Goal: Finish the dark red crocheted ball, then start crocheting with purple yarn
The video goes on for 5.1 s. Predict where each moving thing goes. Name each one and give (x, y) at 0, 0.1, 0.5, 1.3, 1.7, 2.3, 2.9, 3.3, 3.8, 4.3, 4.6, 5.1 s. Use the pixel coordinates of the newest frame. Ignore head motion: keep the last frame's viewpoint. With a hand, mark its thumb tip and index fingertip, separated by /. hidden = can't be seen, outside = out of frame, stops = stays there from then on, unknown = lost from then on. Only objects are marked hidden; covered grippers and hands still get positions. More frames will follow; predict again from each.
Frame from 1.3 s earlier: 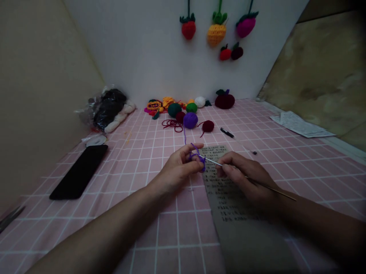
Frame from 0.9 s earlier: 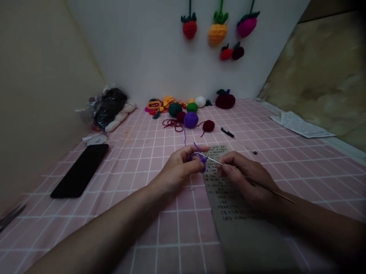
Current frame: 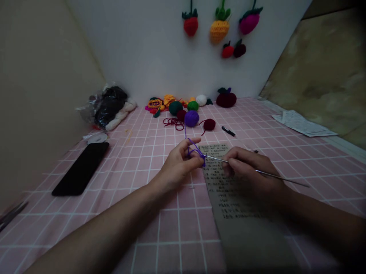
metal crochet hook: (256, 170) (258, 166) (262, 169) (235, 180) (233, 183) (232, 185) (252, 158) (266, 152) (268, 169) (263, 171) (247, 175) (247, 173)
purple yarn crochet piece: (201, 156) (201, 156) (201, 158) (209, 164) (209, 166) (208, 165) (208, 164) (203, 159) (201, 157) (202, 157) (204, 158) (205, 159)
left hand: (207, 161)/(202, 140) (207, 160)/(202, 140) (207, 162)/(202, 143) (216, 171)/(211, 150) (215, 172)/(214, 153) (216, 173)/(213, 153) (214, 169)/(211, 150) (207, 163)/(202, 146) (205, 162)/(200, 145) (207, 163)/(201, 145) (210, 163)/(199, 142) (213, 165)/(201, 140)
right hand: (228, 160)/(229, 172) (229, 158)/(230, 169) (231, 156)/(232, 168) (219, 170)/(216, 169) (221, 174)/(214, 172) (219, 173)/(210, 169) (227, 155)/(221, 156) (249, 142)/(235, 156) (240, 157)/(235, 173) (235, 158)/(228, 170) (225, 166)/(218, 164) (225, 164)/(221, 165)

